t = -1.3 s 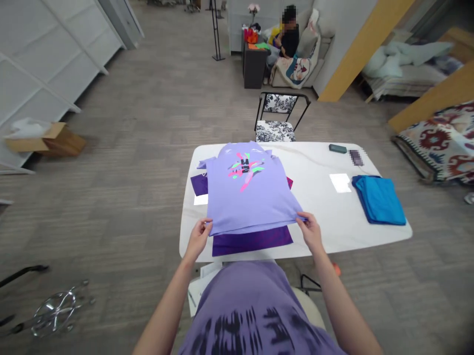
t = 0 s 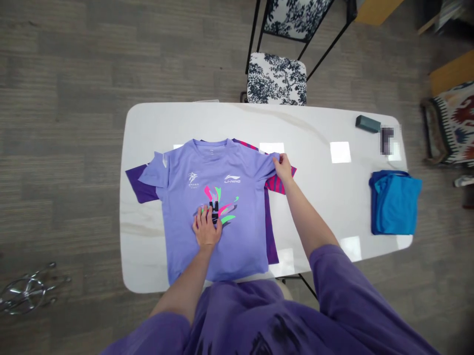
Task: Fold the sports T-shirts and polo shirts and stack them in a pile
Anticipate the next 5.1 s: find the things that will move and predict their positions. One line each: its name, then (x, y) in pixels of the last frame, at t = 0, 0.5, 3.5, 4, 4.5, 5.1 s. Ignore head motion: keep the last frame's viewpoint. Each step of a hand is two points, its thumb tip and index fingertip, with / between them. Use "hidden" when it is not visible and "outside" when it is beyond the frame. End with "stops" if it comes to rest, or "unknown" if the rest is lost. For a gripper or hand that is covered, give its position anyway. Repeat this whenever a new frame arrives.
lavender printed T-shirt: (218, 209) (217, 206) (216, 223) stops
blue T-shirt with white logo: (397, 203) (397, 203) (397, 203) (419, 213) outside outside
left hand: (219, 221)/(212, 207) (219, 221)/(212, 207) (229, 321)/(226, 317) unknown
right hand: (273, 158)/(276, 159) (278, 158)/(280, 159) (328, 271)/(329, 265) (411, 230)/(411, 230) outside unknown

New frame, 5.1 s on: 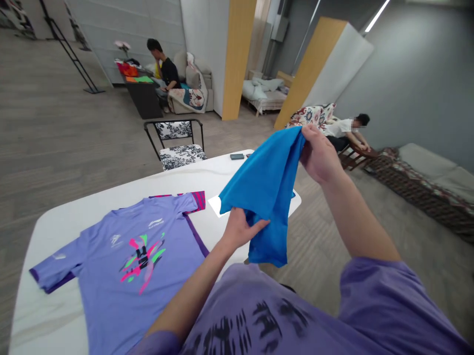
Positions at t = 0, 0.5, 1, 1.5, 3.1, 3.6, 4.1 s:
blue T-shirt with white logo: (268, 187) (230, 162) (218, 168) (203, 172) hidden hidden outside
left hand: (264, 220)/(250, 196) (232, 225)/(224, 217) (77, 33)/(194, 112) unknown
right hand: (305, 127)/(303, 137) (273, 72)/(255, 96) (238, 102)/(237, 113) (247, 183)/(244, 185) (153, 307)/(166, 276) (226, 282)/(203, 297) (134, 209)/(144, 206)

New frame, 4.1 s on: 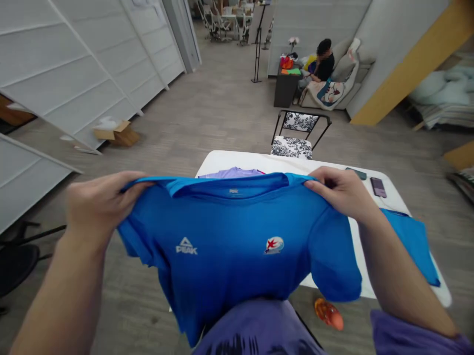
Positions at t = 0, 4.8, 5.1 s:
blue T-shirt with white logo: (233, 251) (241, 216) (241, 216)
blue T-shirt with white logo: (413, 242) hidden (351, 268)
right hand: (305, 187)/(306, 187) (426, 307)/(413, 299) (418, 272)/(411, 262)

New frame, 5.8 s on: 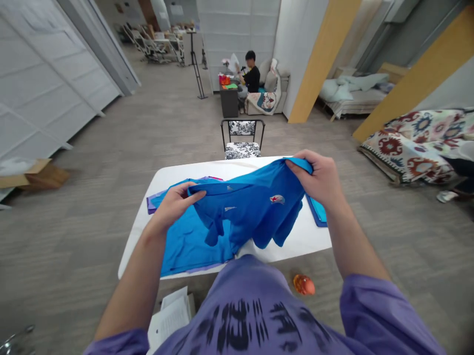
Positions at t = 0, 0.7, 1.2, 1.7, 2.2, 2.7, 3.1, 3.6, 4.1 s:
blue T-shirt with white logo: (250, 205) (215, 194) (175, 216) (107, 249) (186, 213) (194, 213) (194, 215) (193, 214) (185, 226)
left hand: (205, 194)/(201, 194) (90, 224)/(75, 215) (37, 259)/(46, 258) unknown
right hand: (288, 162)/(291, 166) (289, 116)/(290, 110) (220, 170)/(235, 169) (163, 183)/(189, 182) (208, 171)/(213, 175) (217, 177)/(220, 177) (226, 185)/(229, 185) (211, 212)/(213, 202) (216, 266)/(216, 251)

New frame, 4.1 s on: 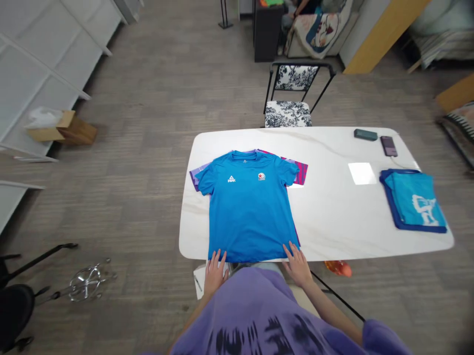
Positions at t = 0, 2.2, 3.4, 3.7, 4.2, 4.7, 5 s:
turquoise T-shirt with green logo: (416, 199) (460, 189) (388, 224) (374, 236) (460, 256) outside outside
left hand: (227, 270)/(227, 253) (378, 291)/(359, 290) outside outside outside outside unknown
right hand: (286, 262)/(284, 245) outside outside outside unknown

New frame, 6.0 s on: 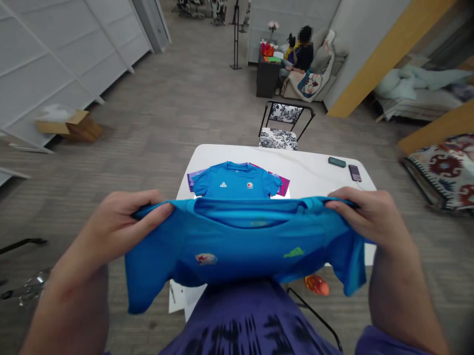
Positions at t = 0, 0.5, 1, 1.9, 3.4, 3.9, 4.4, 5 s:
turquoise T-shirt with green logo: (248, 251) (239, 221) (236, 222) (237, 213) (222, 215) stops
dark blue shirt: (373, 220) (373, 220) (373, 220) (373, 220) (377, 218) (384, 216) (391, 215) (408, 212)
left hand: (167, 210)/(157, 218) (220, 162)/(216, 165) (211, 171)/(208, 172) (206, 235)/(204, 239) unknown
right hand: (325, 206)/(323, 207) (252, 163)/(254, 164) (267, 173)/(268, 175) (268, 238)/(271, 240) (382, 234)/(383, 235) (409, 231)/(407, 235) unknown

